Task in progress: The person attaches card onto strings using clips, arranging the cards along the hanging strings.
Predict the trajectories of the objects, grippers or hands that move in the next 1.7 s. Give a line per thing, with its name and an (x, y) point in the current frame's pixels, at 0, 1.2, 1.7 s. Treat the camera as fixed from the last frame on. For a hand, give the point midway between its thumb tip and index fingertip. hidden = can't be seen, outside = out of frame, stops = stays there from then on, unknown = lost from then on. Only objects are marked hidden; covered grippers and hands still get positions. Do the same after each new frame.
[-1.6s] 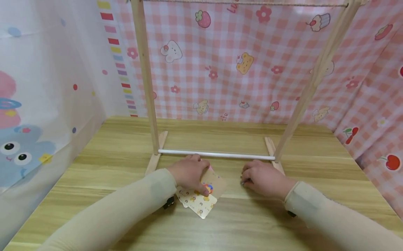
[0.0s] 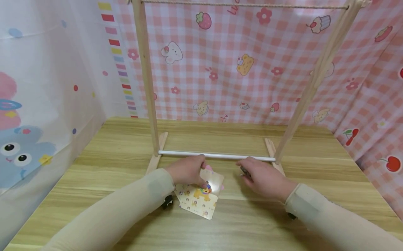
brown and yellow lion card: (206, 191) (194, 119) (192, 87)
gray clip: (244, 171) (242, 114) (231, 73)
left hand: (205, 176) (192, 106) (186, 74)
right hand: (237, 168) (240, 113) (231, 74)

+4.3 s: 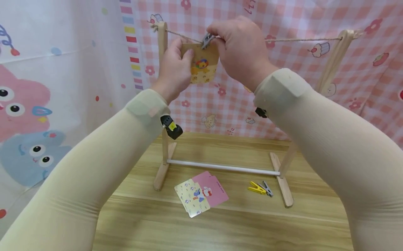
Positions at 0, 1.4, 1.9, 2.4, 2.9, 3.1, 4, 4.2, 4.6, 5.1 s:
gray clip: (207, 40) (205, 45) (205, 48) (205, 49) (205, 48) (205, 47) (206, 35) (206, 29) stops
left hand: (193, 51) (192, 55) (193, 57) (194, 58) (193, 57) (193, 56) (193, 51) (192, 48) (187, 57) (187, 109)
right hand: (207, 40) (203, 42) (204, 46) (204, 48) (203, 46) (203, 45) (206, 42) (208, 41) (216, 67) (236, 141)

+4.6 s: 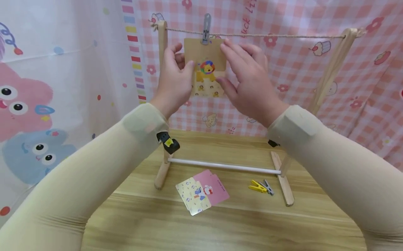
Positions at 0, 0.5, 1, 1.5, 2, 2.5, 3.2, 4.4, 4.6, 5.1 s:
left hand: (188, 56) (188, 108) (204, 167) (201, 196) (201, 196) (201, 197) (199, 196) (204, 189) stops
right hand: (217, 65) (237, 139) (246, 171) (250, 188) (252, 189) (252, 189) (251, 188) (243, 185) stops

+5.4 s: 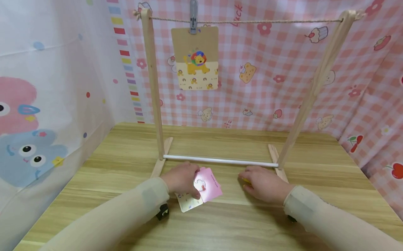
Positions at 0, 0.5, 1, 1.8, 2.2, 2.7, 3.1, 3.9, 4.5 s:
pink and yellow rabbit card: (201, 188) (198, 186) (197, 182) (204, 162) (207, 152) (211, 139) (216, 127) (220, 107) (222, 90)
yellow clip: (246, 180) (242, 176) (244, 169) (248, 147) (245, 141) (245, 129) (245, 118) (250, 96) (254, 67)
left hand: (199, 183) (198, 175) (198, 170) (201, 152) (203, 143) (205, 132) (207, 123) (208, 102) (209, 87)
right hand: (239, 180) (236, 172) (236, 166) (244, 145) (243, 140) (244, 127) (246, 117) (251, 95) (257, 65)

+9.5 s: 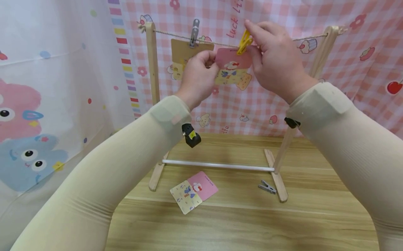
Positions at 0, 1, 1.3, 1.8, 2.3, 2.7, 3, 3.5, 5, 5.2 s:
pink and yellow rabbit card: (232, 66) (234, 67) (240, 71) stops
yellow clip: (244, 42) (245, 36) (243, 33) stops
left hand: (220, 62) (218, 63) (217, 65) (213, 89) (205, 141) (196, 181) (195, 188) (195, 191) (195, 191) (198, 188)
right hand: (242, 37) (244, 38) (244, 42) (254, 82) (249, 150) (257, 181) (258, 186) stops

